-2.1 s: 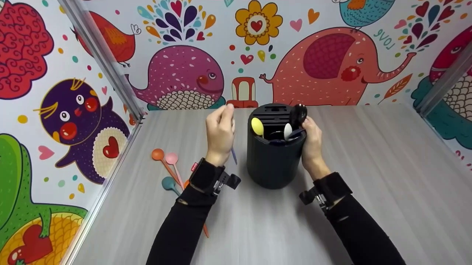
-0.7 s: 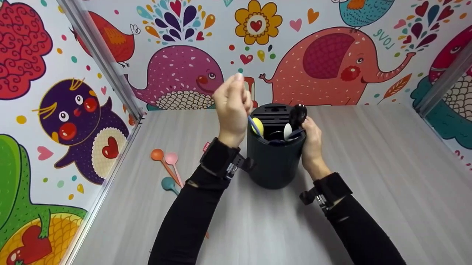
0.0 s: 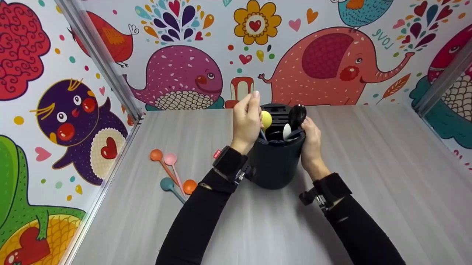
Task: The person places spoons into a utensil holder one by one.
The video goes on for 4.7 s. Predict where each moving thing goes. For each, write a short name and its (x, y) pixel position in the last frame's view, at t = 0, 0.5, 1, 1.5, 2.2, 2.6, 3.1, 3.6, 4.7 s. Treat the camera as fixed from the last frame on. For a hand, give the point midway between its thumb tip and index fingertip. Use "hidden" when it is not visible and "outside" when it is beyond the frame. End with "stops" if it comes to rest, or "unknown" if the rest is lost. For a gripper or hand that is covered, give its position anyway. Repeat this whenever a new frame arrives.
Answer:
blue plastic spoon: (263, 132) (263, 117) (264, 119) (262, 120) (261, 132) stops
left hand: (256, 106) (270, 116) (272, 119) (270, 120) (262, 120) (249, 121) (229, 132) (203, 141) (183, 160)

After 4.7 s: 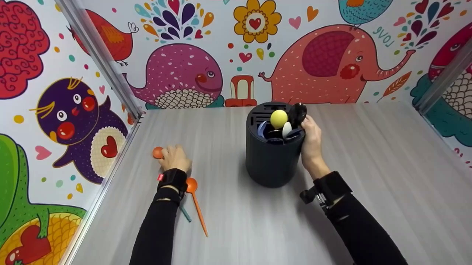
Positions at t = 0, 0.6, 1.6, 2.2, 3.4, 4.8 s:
pink plastic spoon: hidden hidden hidden (195, 141) (230, 148) (249, 119)
left hand: (183, 159) (185, 158) (186, 147) (199, 135) (222, 125) (236, 93)

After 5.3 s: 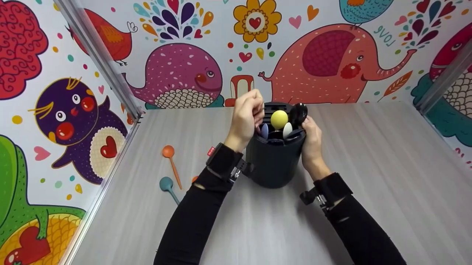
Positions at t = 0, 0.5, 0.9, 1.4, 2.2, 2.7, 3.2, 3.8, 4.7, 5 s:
left hand: (256, 109) (263, 114) (268, 116) (266, 117) (235, 119) (210, 132) (192, 136) (180, 137) (170, 151) (171, 155)

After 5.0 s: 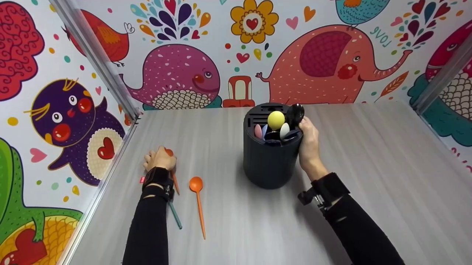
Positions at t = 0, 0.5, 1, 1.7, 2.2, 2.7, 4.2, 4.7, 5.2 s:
dark orange plastic spoon: (173, 169) (172, 149) (177, 156) (184, 166) (195, 156) (212, 150) (240, 111) (249, 121) (252, 112)
left hand: (169, 156) (173, 155) (177, 149) (187, 141) (194, 136) (211, 125) (234, 83) (247, 97) (260, 110)

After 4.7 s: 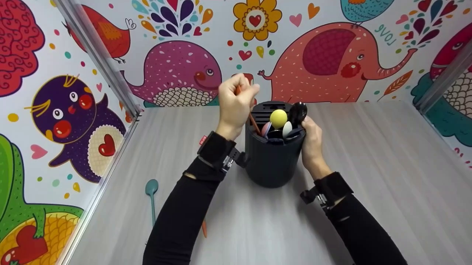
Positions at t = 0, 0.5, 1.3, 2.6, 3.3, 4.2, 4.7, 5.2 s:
dark orange plastic spoon: (251, 119) (255, 110) hidden (263, 126) stops
bright orange plastic spoon: (204, 228) (204, 228) (204, 228) (204, 228) (204, 228) (201, 205) stops
left hand: (250, 95) (263, 109) (271, 117) (260, 118) (221, 136) (200, 179) (202, 182) (210, 177)

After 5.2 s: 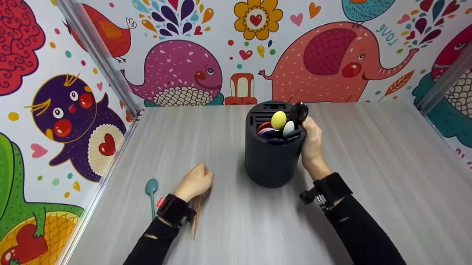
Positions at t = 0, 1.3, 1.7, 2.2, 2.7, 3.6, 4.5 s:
bright orange plastic spoon: (198, 207) (210, 167) (217, 151) (225, 129) (235, 107) (256, 117) (267, 123)
left hand: (210, 177) (210, 143) (217, 125) (218, 98) (220, 71) (251, 91) (266, 115)

